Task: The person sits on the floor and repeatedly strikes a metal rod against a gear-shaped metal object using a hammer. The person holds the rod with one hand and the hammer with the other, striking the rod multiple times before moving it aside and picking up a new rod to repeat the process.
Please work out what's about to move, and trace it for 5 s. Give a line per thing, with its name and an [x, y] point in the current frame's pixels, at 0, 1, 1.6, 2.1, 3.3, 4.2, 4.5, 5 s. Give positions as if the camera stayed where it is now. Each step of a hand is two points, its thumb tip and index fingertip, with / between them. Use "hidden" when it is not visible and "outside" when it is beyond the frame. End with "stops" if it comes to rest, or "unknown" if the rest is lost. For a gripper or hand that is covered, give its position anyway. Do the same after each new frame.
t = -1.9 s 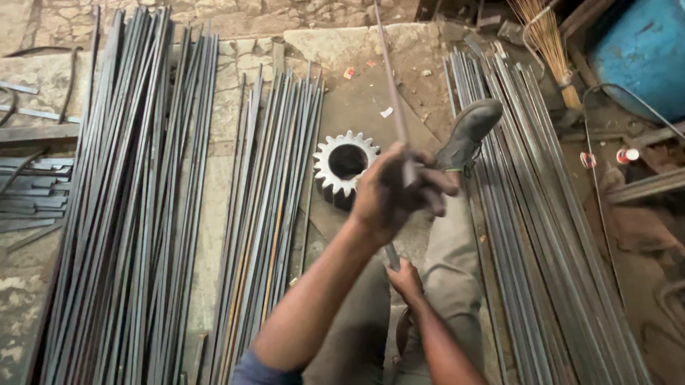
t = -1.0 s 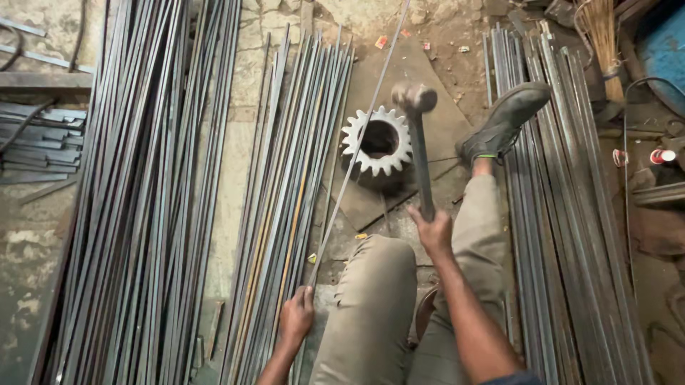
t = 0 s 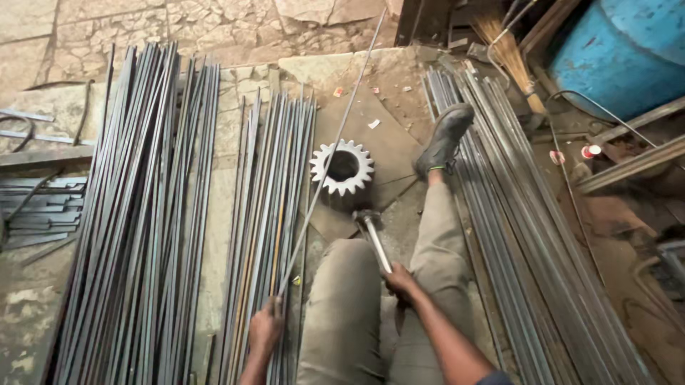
metal-handled hammer: [376, 242] [373, 256] [373, 256] [373, 256] [373, 256] [364, 222] [374, 225] [386, 223]
long thin metal rod: [331, 160] [408, 211] [422, 210] [490, 170] hidden hidden hidden hidden
left hand: [279, 297]/[276, 298] [442, 347]/[439, 346] [417, 325]/[416, 327] [423, 334]/[423, 341] [230, 265]/[242, 269] [175, 347]/[138, 348] [160, 343]/[140, 349] [177, 339]/[171, 346]
right hand: [379, 271]/[381, 272] [412, 236]/[406, 247] [424, 247]/[423, 256] [511, 303]/[507, 308] [508, 256]/[519, 256] [351, 284]/[358, 278] [369, 250]/[373, 243] [394, 238]/[394, 235]

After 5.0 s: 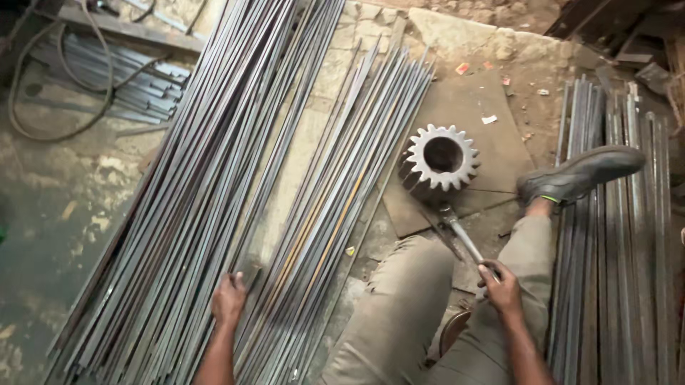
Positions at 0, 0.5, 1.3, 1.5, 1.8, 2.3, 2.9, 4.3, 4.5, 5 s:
metal-handled hammer: [466, 241] [457, 242] [458, 245] [458, 244] [455, 246] [457, 246] [460, 247] [459, 249] stops
long thin metal rod: [287, 144] [324, 168] [437, 154] [427, 165] [415, 176] [426, 170] [447, 152] [447, 149] [444, 152] [536, 136]
left hand: [240, 270]/[232, 273] [272, 302]/[269, 309] [367, 265]/[365, 257] [351, 299]/[355, 297] [336, 303]/[330, 306] [330, 294]/[319, 303] [364, 278]/[353, 289] [340, 257]/[340, 262] [351, 253]/[353, 253] [481, 223]/[487, 234]

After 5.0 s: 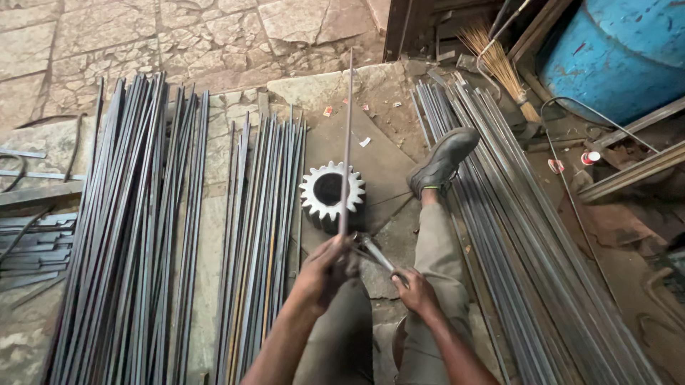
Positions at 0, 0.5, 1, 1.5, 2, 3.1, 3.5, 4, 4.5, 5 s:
metal-handled hammer: [381, 258] [388, 265] [389, 267] [382, 261] [375, 260] [374, 189] [353, 176] [349, 197] [369, 237] [369, 248]
long thin metal rod: [347, 155] [373, 108] [372, 108] [352, 129] [320, 171] [327, 165] [325, 155] [328, 142] [326, 155] [348, 138]
left hand: [339, 240]/[351, 246] [384, 155]/[406, 165] [380, 148]/[408, 163] [350, 182]/[367, 188] [296, 289]/[299, 303] [306, 270]/[313, 276] [308, 246]/[314, 253] [315, 226]/[320, 233] [301, 270]/[309, 273] [345, 220]/[356, 222]
right hand: [395, 278]/[397, 274] [395, 273]/[393, 273] [395, 271]/[392, 272] [398, 275]/[394, 268] [394, 276]/[390, 271] [383, 239]/[384, 235] [366, 212]/[372, 218] [367, 230]/[372, 228] [383, 268]/[393, 271] [377, 271]/[383, 277]

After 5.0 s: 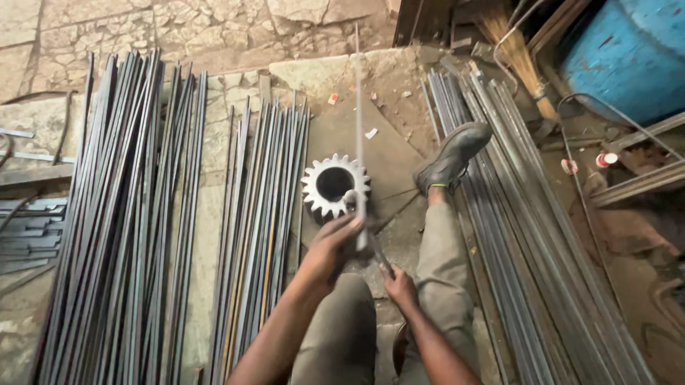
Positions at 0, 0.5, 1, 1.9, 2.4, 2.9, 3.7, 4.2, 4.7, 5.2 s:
metal-handled hammer: [374, 242] [353, 205] [378, 261] [377, 205] [349, 205] [368, 226] [356, 201] [356, 202] [369, 227] [370, 228]
long thin metal rod: [360, 134] [387, 96] [367, 121] [320, 182] [321, 192] [321, 156] [387, 124] [382, 117] [328, 139] [316, 185]
left hand: [355, 223]/[366, 225] [401, 148]/[432, 134] [369, 184]/[395, 178] [286, 349]/[285, 353] [282, 361]/[282, 364] [299, 277]/[302, 282] [390, 151]/[410, 152] [386, 146]/[405, 148] [312, 241]/[318, 253] [282, 332]/[283, 339]
right hand: [381, 266]/[387, 271] [382, 266]/[386, 265] [379, 272]/[378, 283] [392, 250]/[392, 269] [360, 236]/[369, 250] [383, 260]/[388, 274] [381, 260]/[386, 275] stops

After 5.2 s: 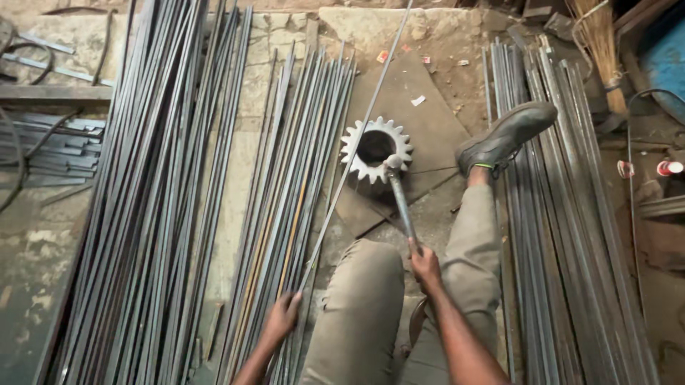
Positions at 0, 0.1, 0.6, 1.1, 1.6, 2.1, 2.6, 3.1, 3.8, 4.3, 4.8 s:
metal-handled hammer: [402, 203] [403, 202] [417, 160] [387, 184] [398, 201] [395, 205] [393, 206] [385, 185] [389, 196] [387, 193] [383, 175]
long thin metal rod: [354, 150] [359, 133] [365, 124] [365, 132] [372, 113] [346, 180] [385, 125] [484, 88] [492, 86] [486, 81] [437, 107]
left hand: [301, 290]/[300, 297] [314, 259]/[311, 263] [324, 236]/[320, 231] [316, 256]/[311, 250] [328, 244]/[326, 230] [295, 310]/[295, 309] [357, 224]/[368, 225] [493, 158]/[506, 119] [504, 137]/[525, 109] [500, 137]/[525, 102] [432, 153]/[457, 158]
right hand: [410, 239]/[410, 258] [411, 239]/[411, 257] [425, 214]/[420, 227] [400, 219]/[405, 233] [410, 237]/[411, 253] [406, 238]/[407, 258] [406, 241]/[406, 250] [404, 246]/[408, 246] [401, 249]/[404, 254] [401, 252]/[404, 261] [405, 242]/[407, 249]

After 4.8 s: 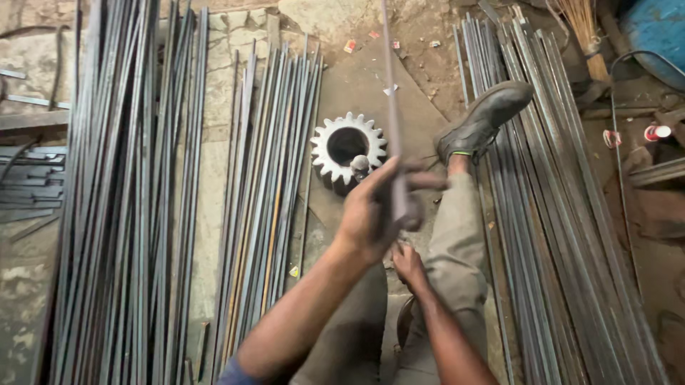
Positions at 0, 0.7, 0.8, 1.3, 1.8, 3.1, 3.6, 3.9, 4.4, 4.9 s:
metal-handled hammer: [363, 175] [382, 186] [381, 176] [365, 175] [401, 221] [419, 230] [412, 229] [413, 235] [417, 232] [410, 226]
long thin metal rod: [392, 112] [339, 109] [338, 107] [341, 90] [350, 132] [344, 134] [332, 143] [338, 138] [344, 121] [402, 71]
left hand: [391, 161]/[419, 164] [309, 227]/[315, 234] [310, 222]/[315, 230] [311, 216]/[315, 223] [309, 239]/[306, 239] [302, 251]/[300, 252] [299, 254]/[299, 257] [298, 256]/[297, 256] [299, 246]/[303, 255] [395, 151]/[410, 161]
right hand: [391, 241]/[394, 248] [396, 231]/[396, 248] [395, 221]/[392, 237] [375, 216]/[378, 224] [390, 251]/[397, 257] [396, 260]/[402, 241] [388, 258]/[385, 256] [388, 262]/[383, 259] [391, 257]/[386, 255] [382, 255]/[379, 253]

